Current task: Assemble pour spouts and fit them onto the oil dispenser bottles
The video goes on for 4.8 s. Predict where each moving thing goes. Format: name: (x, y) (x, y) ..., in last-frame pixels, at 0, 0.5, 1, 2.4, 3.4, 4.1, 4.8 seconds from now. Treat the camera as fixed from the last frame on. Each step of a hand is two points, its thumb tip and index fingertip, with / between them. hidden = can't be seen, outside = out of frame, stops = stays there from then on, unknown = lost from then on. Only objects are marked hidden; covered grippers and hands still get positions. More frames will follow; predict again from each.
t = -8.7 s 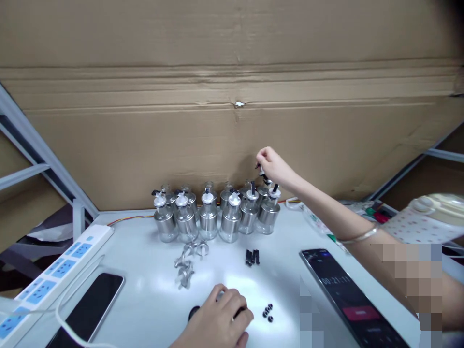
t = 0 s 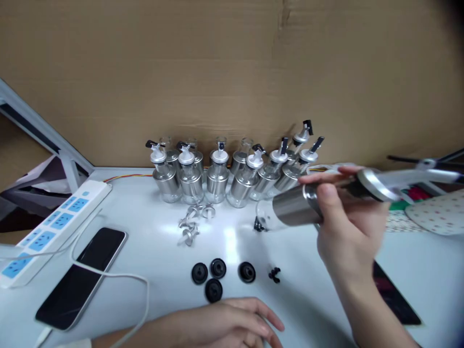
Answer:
assembled silver pour spout with black lever: (384, 185) (288, 161) (278, 162) stops
glass and steel oil bottle: (301, 205) (269, 188) (265, 182) stops
silver spout body: hidden hidden hidden (231, 225) (237, 238) (235, 243) (237, 242)
left hand: (268, 333)/(277, 328) (260, 316)/(272, 316) (259, 310)/(269, 315) (226, 233)/(241, 250) (235, 241)/(242, 262) (232, 243)/(241, 263) (234, 245)/(239, 272)
right hand: (327, 185)/(345, 174) (267, 172)/(276, 167) (268, 177)/(290, 152) (240, 238)/(235, 240) (245, 229)/(240, 227) (244, 234)/(238, 232) (248, 229)/(241, 229)

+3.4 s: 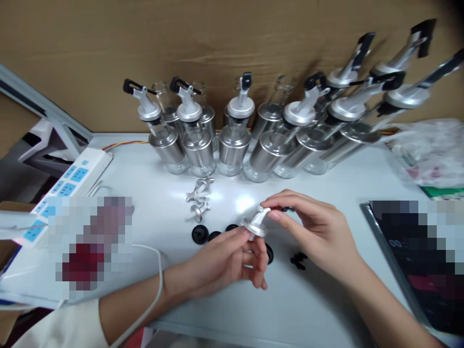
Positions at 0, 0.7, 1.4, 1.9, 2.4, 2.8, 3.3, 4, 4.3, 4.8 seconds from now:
small black spout tip: hidden hidden hidden hidden hidden hidden (296, 255) (272, 215) stops
left hand: (253, 227)/(261, 252) (248, 226)/(259, 253) (252, 232)/(257, 266) (250, 226)/(251, 263) (254, 235)/(262, 265) (251, 235)/(256, 257) (245, 238)/(248, 256) (245, 239)/(245, 261) (246, 240)/(241, 261) (252, 242)/(248, 266)
right hand: (268, 213)/(261, 210) (265, 217)/(258, 217) (272, 212)/(262, 213) (269, 218)/(262, 220) (268, 216)/(260, 221) (290, 236)/(299, 248) (299, 254)/(298, 260) (271, 209)/(270, 213) (271, 206)/(270, 216) (270, 204)/(246, 220)

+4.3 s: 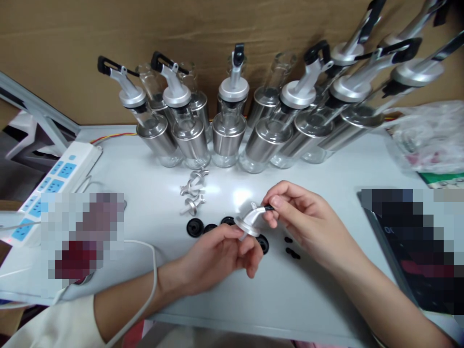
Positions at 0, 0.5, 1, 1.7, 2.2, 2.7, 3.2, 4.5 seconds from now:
silver spout body: (249, 221) (252, 224) (257, 228) (279, 211) (289, 204) (271, 208) (262, 206) (257, 209)
small black spout tip: (268, 208) (269, 209) (271, 210) (298, 195) (314, 190) (298, 200) (286, 199) (281, 208)
black ribbed rubber stopper: (262, 244) (262, 244) (262, 244) (261, 244) (266, 233) (255, 219) (249, 215) (244, 214)
left hand: (241, 232)/(236, 254) (247, 235)/(243, 259) (255, 239)/(256, 265) (267, 255)/(270, 248) (251, 236)/(251, 241) (244, 229)/(241, 227) (244, 220)/(233, 215) (237, 218)/(256, 204)
right hand: (267, 197)/(266, 207) (266, 194)/(241, 212) (267, 197)/(249, 220) (296, 181)/(282, 208) (310, 174)/(282, 192) (298, 187)/(271, 198) (284, 187)/(263, 196) (280, 200)/(263, 198)

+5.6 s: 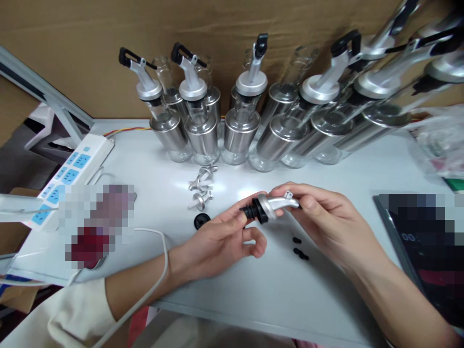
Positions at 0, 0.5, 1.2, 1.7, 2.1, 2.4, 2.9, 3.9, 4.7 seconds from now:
silver spout body: (269, 206) (268, 207) (266, 206) (266, 207) (258, 206) (259, 209) (255, 214) (258, 219) (256, 210)
small black spout tip: (299, 206) hidden hidden hidden hidden hidden hidden hidden (250, 189)
black ribbed rubber stopper: (255, 210) (249, 205) (248, 204) (252, 208) (258, 217) (259, 220) (255, 225) (258, 231) (253, 225)
left hand: (250, 213)/(268, 195) (243, 204)/(264, 190) (246, 206)/(265, 203) (245, 210)/(263, 206) (262, 229)/(247, 210) (265, 235)/(249, 212) (258, 238)/(248, 223) (258, 240)/(247, 227) (254, 234)/(274, 213)
right hand: (296, 197)/(273, 195) (291, 208)/(277, 202) (278, 210)/(274, 204) (274, 206)/(270, 200) (264, 220)/(258, 203) (263, 225)/(256, 207) (268, 233)/(254, 216) (270, 239)/(262, 226) (260, 229)/(267, 223)

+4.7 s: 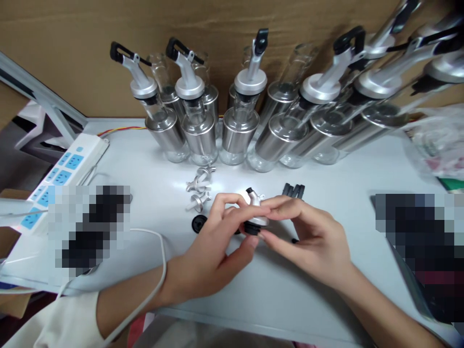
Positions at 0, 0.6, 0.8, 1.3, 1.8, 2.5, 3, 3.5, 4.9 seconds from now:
silver spout body: (255, 213) (245, 219) (245, 218) (249, 229) (245, 232) (240, 222) (247, 228) (248, 228) (248, 235)
small black spout tip: (249, 190) (255, 199) (255, 198) (268, 214) (264, 212) (260, 210) hidden hidden hidden
black ribbed rubber stopper: (252, 228) (234, 225) (234, 224) (235, 230) (230, 234) (225, 225) (230, 231) (231, 231) (234, 238)
black spout lever: (286, 189) (287, 193) (279, 192) (276, 230) (265, 228) (271, 224) (274, 226) (273, 226) (269, 233)
left hand: (254, 237)/(274, 216) (252, 235)/(247, 210) (252, 234)/(243, 197) (260, 246)/(263, 221) (252, 231)/(257, 234) (255, 233)/(254, 214) (268, 249)/(266, 219) (267, 247)/(269, 218) (277, 263)/(261, 231)
right hand: (260, 232)/(267, 226) (280, 202)/(287, 195) (284, 199)/(282, 199) (281, 227)/(282, 231) (266, 234)/(275, 227) (271, 224)/(269, 215) (274, 225)/(268, 213) (273, 221)/(265, 210) (268, 234)/(265, 222)

